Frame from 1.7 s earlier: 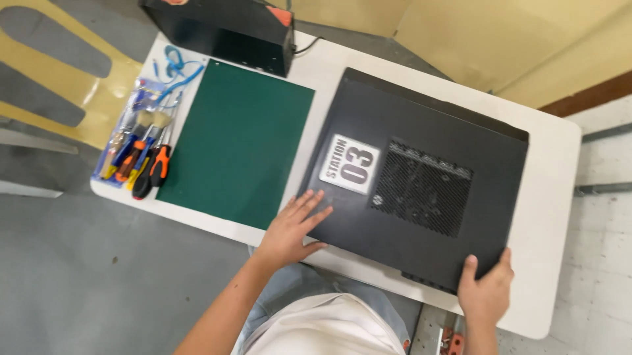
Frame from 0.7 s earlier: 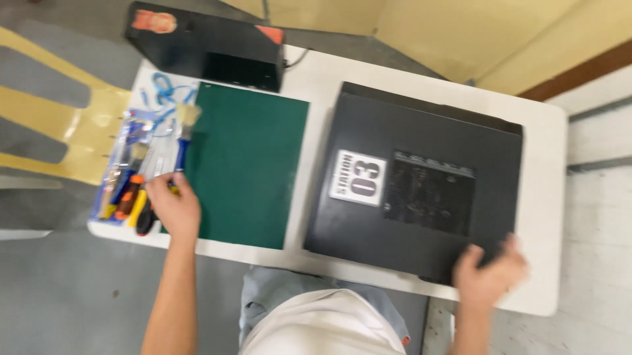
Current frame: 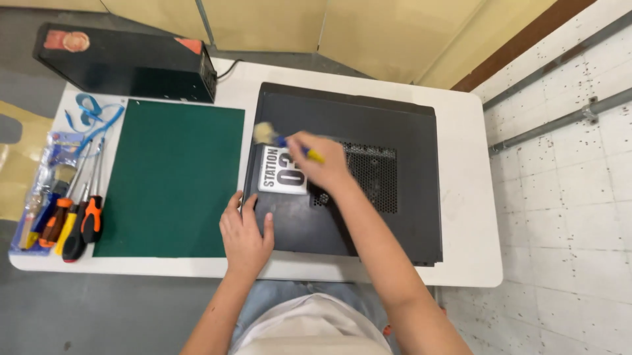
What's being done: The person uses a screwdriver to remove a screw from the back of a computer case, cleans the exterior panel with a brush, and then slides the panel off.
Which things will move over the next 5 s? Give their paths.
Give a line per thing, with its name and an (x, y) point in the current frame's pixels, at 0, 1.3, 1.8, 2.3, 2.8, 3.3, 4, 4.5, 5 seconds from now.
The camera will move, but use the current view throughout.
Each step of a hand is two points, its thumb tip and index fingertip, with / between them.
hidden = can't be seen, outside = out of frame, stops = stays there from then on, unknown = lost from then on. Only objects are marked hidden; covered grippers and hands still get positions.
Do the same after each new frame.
brush with blue and yellow handle: (288, 144) (274, 215) (306, 139) (296, 125) (340, 214) (349, 232) (408, 276) (453, 233) (466, 176)
left hand: (269, 214)/(255, 197) (256, 236)/(242, 205) (254, 237)/(242, 208) (257, 243)/(246, 209) (256, 241)/(246, 208) (254, 238)/(243, 206) (250, 234)/(236, 199) (262, 226)/(256, 199) (264, 228)/(257, 198)
right hand: (289, 145)/(293, 148) (278, 225)/(280, 226) (302, 153)/(304, 149) (291, 129)/(290, 130) (327, 212)/(322, 215) (331, 241)/(335, 243) (367, 284)/(355, 282) (421, 251)/(415, 254) (449, 183)/(444, 181)

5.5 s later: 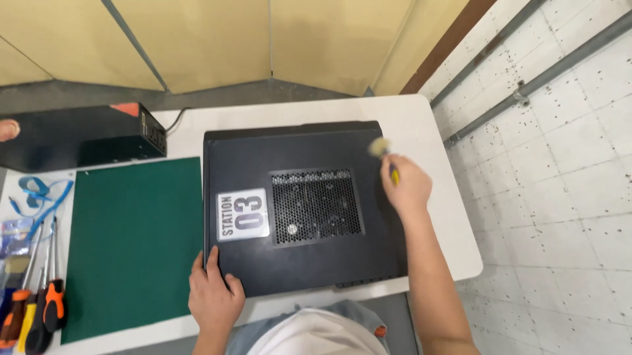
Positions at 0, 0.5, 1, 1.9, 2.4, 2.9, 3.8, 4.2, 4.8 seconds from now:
brush with blue and yellow handle: (388, 163) (391, 150) (314, 164) (362, 176) (380, 179) (269, 261) (225, 200) (297, 189) (447, 234)
left hand: (226, 276)/(213, 249) (227, 274)/(215, 248) (228, 277)/(215, 250) (228, 277)/(214, 250) (227, 277)/(213, 250) (228, 278)/(209, 251) (228, 276)/(204, 255) (265, 300)/(262, 267) (260, 298)/(251, 271)
right hand: (386, 160)/(384, 163) (389, 148)/(384, 147) (314, 168)/(305, 167) (358, 179)/(354, 174) (378, 180)/(375, 171) (269, 267)/(264, 266) (226, 208)/(221, 200) (295, 196)/(287, 187) (455, 239)/(440, 223)

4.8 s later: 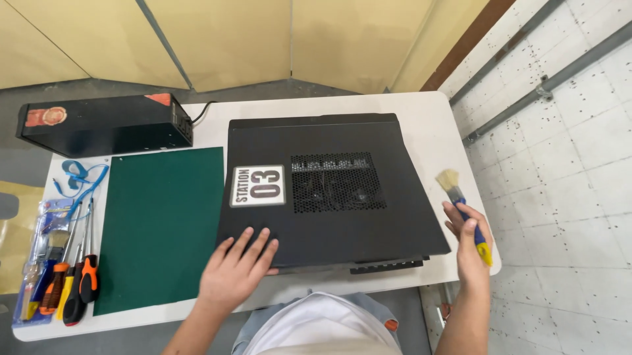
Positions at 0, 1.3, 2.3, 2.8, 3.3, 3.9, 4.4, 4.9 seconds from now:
brush with blue and yellow handle: (465, 216) (448, 122) (339, 165) (356, 165) (267, 282) (263, 189) (275, 180) (306, 212)
black vented computer side panel: (326, 187) (334, 197) (325, 212) (324, 210) (310, 208) (322, 213) (323, 211) (324, 206)
left hand: (281, 270)/(274, 243) (235, 131)/(237, 124) (237, 163)/(227, 154) (237, 164)/(227, 153) (231, 276)/(202, 261) (248, 295)/(244, 281) (246, 295)/(242, 282) (238, 290)/(217, 263)
right hand: (473, 219)/(458, 207) (440, 115)/(438, 111) (338, 170)/(332, 160) (356, 171)/(352, 160) (269, 290)/(267, 286) (270, 188)/(264, 187) (277, 195)/(277, 194) (314, 208)/(310, 209)

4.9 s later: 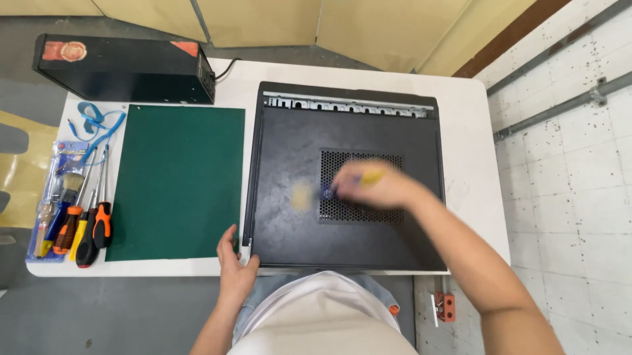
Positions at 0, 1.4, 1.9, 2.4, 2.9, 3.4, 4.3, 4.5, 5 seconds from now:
brush with blue and yellow handle: (336, 188) (347, 185) (383, 168) (416, 141) (373, 181) (375, 180) (383, 247) (450, 234) (468, 256)
right hand: (345, 185)/(340, 186) (353, 181)/(354, 177) (392, 174)/(391, 172) (401, 155)/(399, 156) (382, 183)/(379, 180) (387, 178)/(390, 178) (399, 242)/(398, 241) (444, 246)/(440, 247) (451, 272)/(450, 271)

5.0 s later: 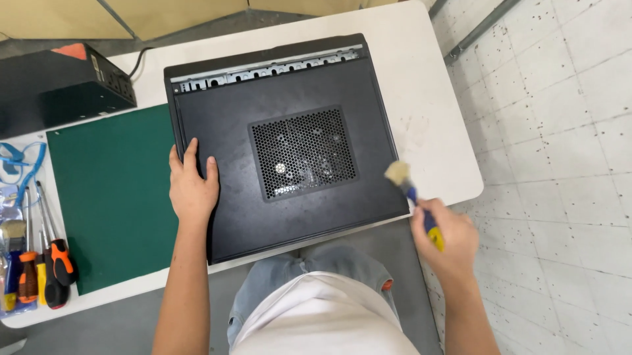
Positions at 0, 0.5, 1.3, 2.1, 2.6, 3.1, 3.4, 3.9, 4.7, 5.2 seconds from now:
brush with blue and yellow handle: (417, 204) (412, 192) (308, 170) (298, 141) (326, 102) (323, 101) (283, 110) (207, 148) (234, 184) (263, 215)
left hand: (211, 160)/(194, 140) (211, 160)/(195, 141) (212, 161)/(195, 142) (212, 162)/(195, 142) (212, 163)/(195, 143) (213, 164)/(195, 144) (211, 165)/(196, 146) (204, 178)/(177, 152) (219, 221)/(184, 194) (216, 221)/(183, 196)
right hand: (404, 224)/(402, 223) (401, 207)/(398, 209) (318, 168)/(320, 168) (311, 138)/(315, 141) (322, 109)/(323, 109) (316, 110)/(316, 110) (287, 117)/(287, 116) (212, 159)/(212, 151) (238, 185)/(244, 186) (268, 197)/(272, 197)

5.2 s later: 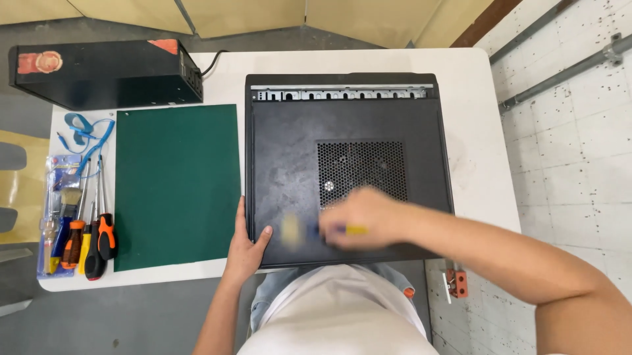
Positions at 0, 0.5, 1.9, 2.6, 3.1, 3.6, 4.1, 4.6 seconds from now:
brush with blue and yellow handle: (324, 231) (380, 130) (422, 267) (358, 188) (438, 140) (362, 140) (381, 127) (519, 228)
left hand: (269, 227)/(241, 197) (269, 227)/(241, 197) (355, 266)/(356, 225) (355, 264)/(355, 224) (346, 265)/(347, 227) (340, 268)/(342, 233) (338, 268)/(340, 234) (322, 262)/(350, 244)
right hand: (333, 214)/(335, 214) (365, 161)/(368, 157) (426, 261)/(422, 256) (370, 170)/(367, 165) (420, 144)/(418, 133) (360, 142)/(358, 139) (385, 114)/(375, 120) (499, 213)/(501, 194)

